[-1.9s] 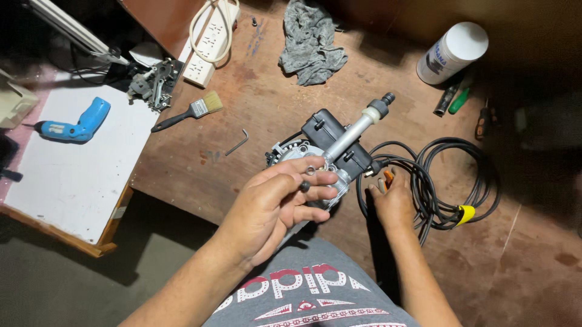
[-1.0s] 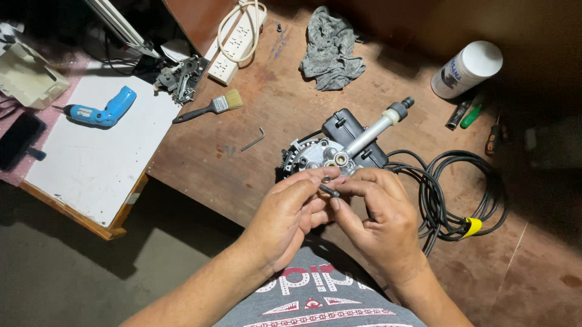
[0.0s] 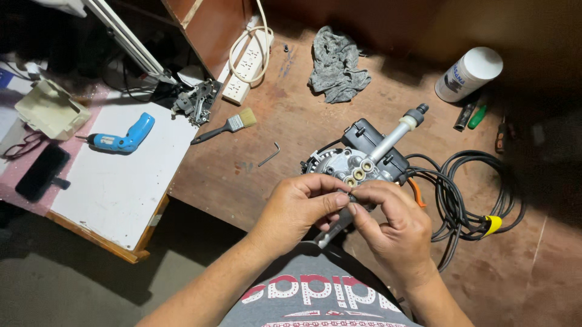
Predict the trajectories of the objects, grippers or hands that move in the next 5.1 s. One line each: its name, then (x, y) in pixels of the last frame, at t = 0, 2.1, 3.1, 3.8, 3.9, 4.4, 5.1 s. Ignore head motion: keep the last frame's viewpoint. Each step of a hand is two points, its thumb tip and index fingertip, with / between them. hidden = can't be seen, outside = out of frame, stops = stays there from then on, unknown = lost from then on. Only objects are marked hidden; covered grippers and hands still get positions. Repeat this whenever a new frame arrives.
dark bolt with washer: (351, 196) hidden (377, 45) stops
left hand: (347, 198)/(350, 193) (382, 64)/(382, 70) (365, 63)/(376, 51) (331, 174)/(341, 170) (332, 174)/(338, 169) (332, 178)/(332, 165) (324, 167)/(328, 163)
right hand: (352, 203)/(354, 194) (382, 299)/(395, 296) (392, 240)/(401, 235) (394, 225)/(399, 219) (396, 227)/(400, 222) (405, 210)/(407, 204) (413, 198)/(413, 191)

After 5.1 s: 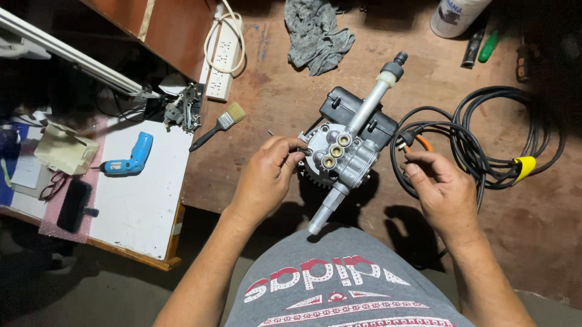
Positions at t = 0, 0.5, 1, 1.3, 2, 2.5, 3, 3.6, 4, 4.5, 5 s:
dark bolt with washer: (306, 151) (305, 151) (307, 151) (308, 152) (342, 179) (367, 171) (388, 23) hidden hidden hidden hidden
left hand: (302, 153)/(306, 147) (301, 158)/(302, 148) (297, 157)/(300, 151) (301, 152)/(307, 142) (331, 174)/(346, 171) (355, 159)/(366, 186) (324, 184)/(322, 176) (331, 192)/(318, 176) (333, 171)/(329, 166) (328, 183)/(328, 174) (334, 191)/(336, 175)
right hand: (410, 163)/(408, 155) (403, 162)/(402, 154) (401, 163)/(401, 155) (402, 161)/(400, 154) (347, 185)/(340, 168) (366, 179)/(362, 163) (386, 25)/(387, 25) (372, 25)/(384, 22) (420, 89)/(419, 84) (425, 172)/(426, 164) (405, 151)/(407, 143)

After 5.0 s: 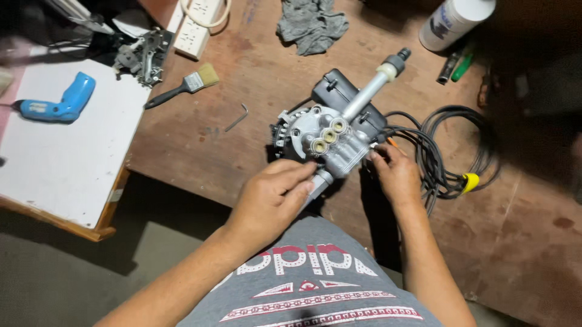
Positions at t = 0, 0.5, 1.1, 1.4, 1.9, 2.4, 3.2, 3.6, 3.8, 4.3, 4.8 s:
L-shaped hex key: (237, 119) (238, 113) (245, 137) (299, 137) (318, 139) (330, 149) (321, 153) (321, 156) (321, 158) (325, 156) (324, 154)
left hand: (311, 183)/(316, 166) (243, 127)/(237, 119) (248, 135)/(242, 129) (306, 160)/(315, 155) (319, 156)/(321, 157) (326, 158)/(332, 155) (319, 159)/(309, 160) (307, 172)/(309, 168) (308, 169)/(311, 159) (306, 167)/(306, 156) (307, 164)/(310, 157)
right hand: (372, 153)/(375, 146) (366, 168)/(369, 161) (369, 165)/(369, 156) (366, 167)/(365, 156) (369, 169)/(369, 159) (368, 167)/(367, 156) (327, 166)/(322, 150) (329, 156)/(326, 151) (331, 160)/(325, 155) (332, 152)/(327, 148) (334, 146)/(327, 145)

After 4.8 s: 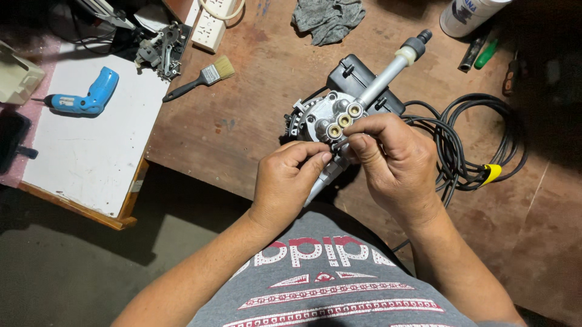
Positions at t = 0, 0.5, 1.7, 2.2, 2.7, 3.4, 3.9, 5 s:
L-shaped hex key: (344, 140) (347, 140) (366, 161) (431, 154) hidden hidden hidden hidden
dark bolt with washer: (334, 150) (335, 150) (328, 163) (347, 110) (413, 93) hidden hidden hidden
left hand: (326, 152)/(329, 145) (328, 155)/(331, 146) (336, 172)/(334, 155) (353, 115)/(360, 97) (432, 97)/(398, 98) (374, 126)/(367, 115) (347, 78)/(354, 77) (359, 174)/(329, 92)
right hand: (354, 131)/(347, 131) (361, 128)/(355, 127) (400, 159)/(381, 153) (483, 130)/(473, 142) (412, 101)/(413, 87) (387, 7)/(390, 1) (400, 81)/(400, 63) (438, 5)/(411, 14)

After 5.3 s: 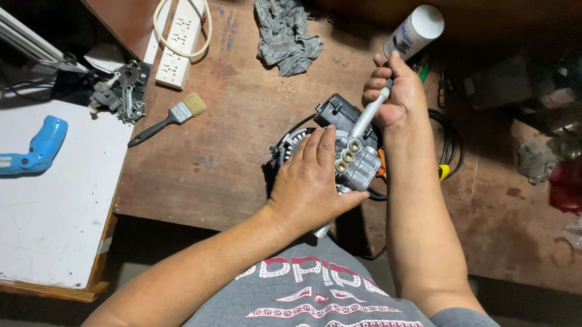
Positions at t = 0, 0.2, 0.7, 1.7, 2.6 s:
silver pump head with pipes: (352, 161) (351, 161) (350, 159) (365, 163) (339, 231)
left hand: (365, 198)/(330, 126) (343, 204)/(302, 162) (347, 212)/(325, 215) (367, 224)/(340, 220) (298, 243)/(285, 219)
right hand: (392, 50)/(378, 57) (393, 51)/(377, 58) (407, 43)/(387, 50) (426, 53)/(415, 53) (487, 174)/(468, 171)

